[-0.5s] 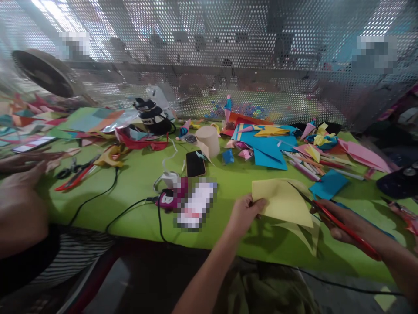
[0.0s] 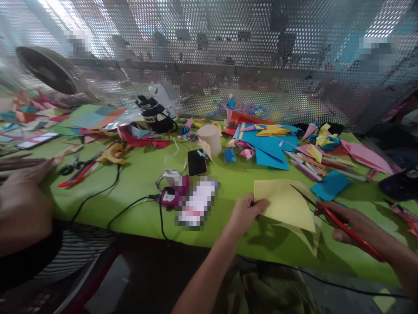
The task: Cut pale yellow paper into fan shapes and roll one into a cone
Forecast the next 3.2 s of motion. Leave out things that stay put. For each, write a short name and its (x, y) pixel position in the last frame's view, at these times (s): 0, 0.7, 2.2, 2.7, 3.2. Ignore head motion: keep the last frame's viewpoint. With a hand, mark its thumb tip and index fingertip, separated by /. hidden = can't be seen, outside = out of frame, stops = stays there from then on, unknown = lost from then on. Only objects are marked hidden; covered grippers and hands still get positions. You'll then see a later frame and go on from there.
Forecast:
pale yellow paper sheet cut into a fan shape: (284, 203) (287, 210) (290, 220) (288, 216) (279, 197)
left hand: (272, 201)/(270, 206) (274, 206)/(270, 212) (277, 214)/(272, 220) (276, 208)/(271, 214) (271, 199)/(269, 200)
right hand: (328, 234)/(313, 209) (329, 239)/(313, 207) (324, 241)/(310, 211) (318, 223)/(315, 211) unknown

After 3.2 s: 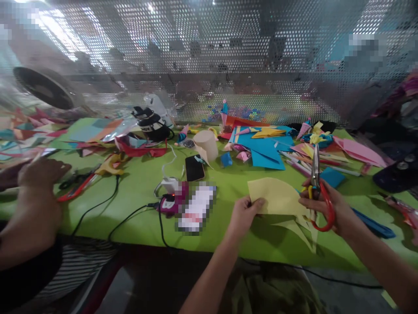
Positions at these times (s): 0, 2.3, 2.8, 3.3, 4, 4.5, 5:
pale yellow paper sheet cut into a fan shape: (276, 197) (271, 197) (270, 198) (271, 200) (275, 206) (278, 210) (277, 210)
left hand: (267, 199)/(266, 201) (262, 193)/(262, 191) (262, 194)/(262, 191) (262, 194)/(262, 192) (265, 195)/(264, 194) (267, 198)/(267, 198) (265, 196)/(266, 198)

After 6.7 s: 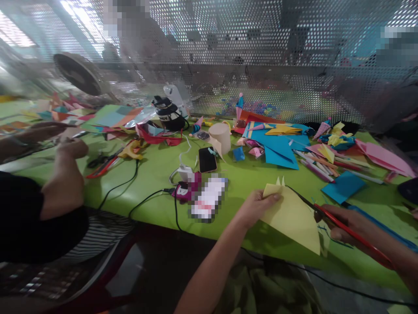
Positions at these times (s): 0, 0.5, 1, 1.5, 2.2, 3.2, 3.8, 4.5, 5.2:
pale yellow paper sheet cut into a fan shape: (292, 217) (291, 222) (292, 224) (292, 229) (292, 218) (293, 192) (297, 207) (314, 213) (296, 208)
scissors with red and yellow handles: (332, 222) (334, 224) (333, 224) (332, 225) (328, 212) (331, 203) stops
left hand: (283, 195)/(281, 199) (283, 199)/(282, 202) (285, 202)/(283, 206) (288, 207)/(284, 210) (282, 198)/(280, 201) (311, 228)/(289, 189) (278, 219)/(277, 208) (263, 216)/(271, 211) (272, 203)/(268, 200)
right hand: (326, 233)/(316, 224) (325, 235)/(319, 226) (329, 241)/(314, 220) (327, 241)/(315, 225) (316, 213)/(314, 204) (289, 213)/(293, 195) (322, 231)/(321, 217) (350, 241)/(349, 225) (337, 234)/(335, 213)

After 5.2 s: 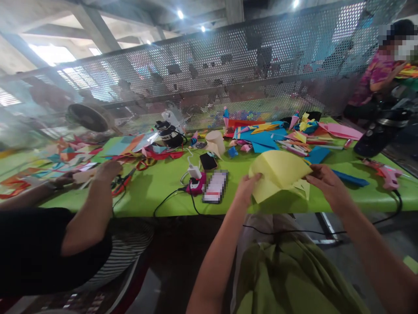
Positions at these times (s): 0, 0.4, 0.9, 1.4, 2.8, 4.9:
pale yellow paper sheet cut into a fan shape: (278, 173) (255, 166) (261, 170) (254, 167) (254, 172) (269, 170)
scissors with red and yellow handles: (300, 163) (300, 163) (295, 167) (292, 160) (301, 189) hidden
pale yellow paper offcut: (301, 188) (306, 179) stops
left hand: (261, 174)/(260, 175) (245, 172)/(244, 170) (252, 174)/(251, 172) (245, 173)/(243, 172) (249, 170)/(247, 168) (260, 174)/(258, 172)
right hand: (305, 178)/(303, 168) (304, 198)/(296, 185) (300, 170)/(292, 164) (296, 164)/(289, 151) (300, 197)/(292, 186) unknown

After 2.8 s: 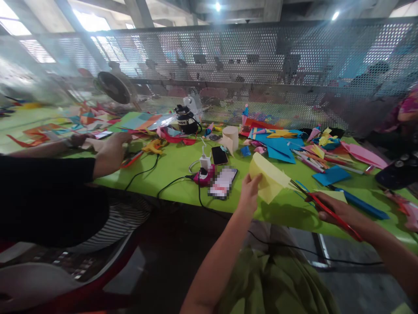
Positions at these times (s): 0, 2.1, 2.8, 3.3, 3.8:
pale yellow paper sheet cut into a fan shape: (268, 177) (286, 178) (271, 179) (286, 196) (280, 182)
scissors with red and yellow handles: (320, 207) hidden (321, 215) (323, 196) (329, 195)
left hand: (265, 174)/(262, 171) (276, 181)/(272, 178) (264, 177)/(264, 176) (276, 183)/(284, 188) (284, 190)/(279, 190)

